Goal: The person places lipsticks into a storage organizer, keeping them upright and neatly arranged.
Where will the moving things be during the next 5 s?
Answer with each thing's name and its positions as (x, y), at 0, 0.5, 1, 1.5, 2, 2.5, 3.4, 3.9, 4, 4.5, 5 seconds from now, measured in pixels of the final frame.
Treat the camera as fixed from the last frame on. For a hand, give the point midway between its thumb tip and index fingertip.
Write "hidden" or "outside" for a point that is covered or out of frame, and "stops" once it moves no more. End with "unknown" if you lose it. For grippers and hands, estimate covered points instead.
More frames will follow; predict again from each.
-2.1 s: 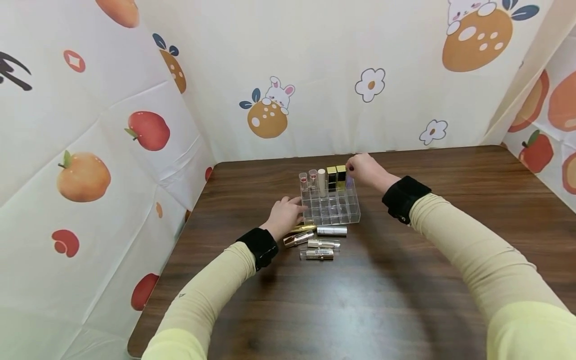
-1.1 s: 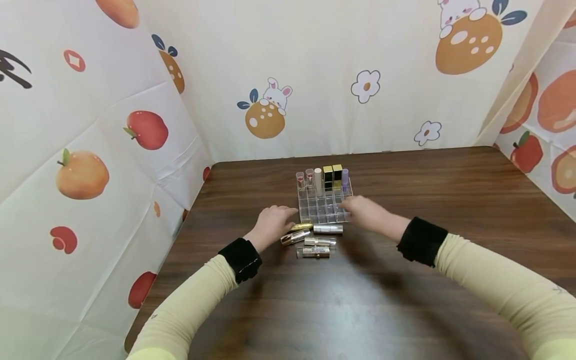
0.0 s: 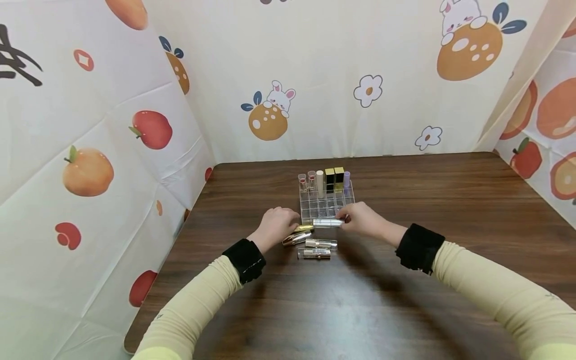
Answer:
silver lipstick: (328, 222) (328, 219) (322, 216) (323, 199) (302, 189) stops
gold lipstick with clear cap: (320, 243) (320, 243) (320, 243) (320, 243) (320, 243) (320, 243) (320, 243) (320, 243) (320, 243) (319, 243) (322, 229)
left hand: (298, 222) (309, 223) (315, 223) (305, 221) (303, 222) (304, 221) (303, 220) (303, 220) (304, 221) (302, 223) (310, 231)
right hand: (341, 224) (340, 220) (334, 214) (333, 193) (304, 181) (298, 183) (301, 187) unknown

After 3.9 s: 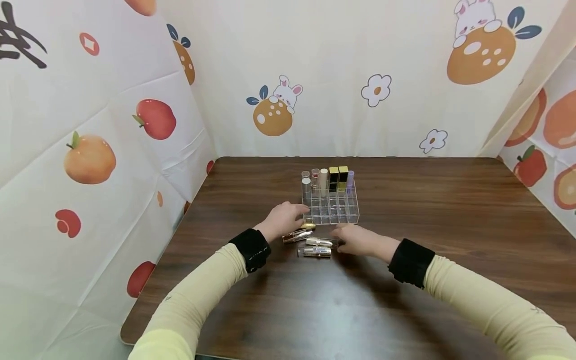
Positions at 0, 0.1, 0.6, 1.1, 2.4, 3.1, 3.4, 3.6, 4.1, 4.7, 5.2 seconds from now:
gold lipstick with clear cap: (320, 242) (320, 242) (322, 242) (325, 228) (318, 184) (315, 188) stops
gold lipstick with clear cap: (315, 252) (315, 252) (315, 252) (315, 252) (315, 252) (315, 252) (315, 252) (315, 252) (315, 252) (318, 238) (325, 226)
left hand: (307, 218) (307, 220) (305, 221) (313, 229) (311, 222) (309, 219) (309, 219) (309, 218) (309, 217) (315, 222) (318, 229)

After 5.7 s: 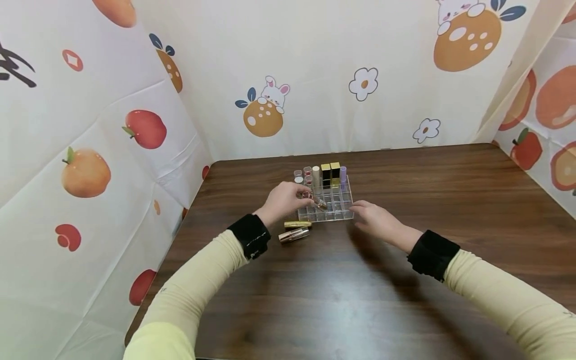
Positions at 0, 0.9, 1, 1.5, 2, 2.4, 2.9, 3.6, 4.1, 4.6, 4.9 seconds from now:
gold lipstick with clear cap: (316, 200) (323, 187) (324, 186) (323, 187) stops
gold lipstick with clear cap: (293, 235) (293, 235) (293, 235) (293, 235) (293, 235) (293, 235) (297, 237) (312, 218) (321, 208) (329, 185) (329, 185)
right hand: (354, 219) (359, 226) (359, 226) (359, 226) (357, 226) (351, 219) (337, 215) (327, 213) (332, 202) (334, 180) (331, 179)

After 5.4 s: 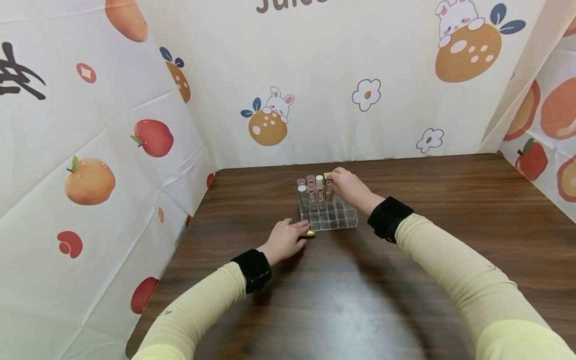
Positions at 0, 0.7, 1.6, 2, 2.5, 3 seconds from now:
left hand: (307, 235) (307, 236) (293, 228) (291, 241) (300, 239) (313, 236)
right hand: (330, 183) (330, 191) (334, 192) (336, 200) (324, 223) (324, 228)

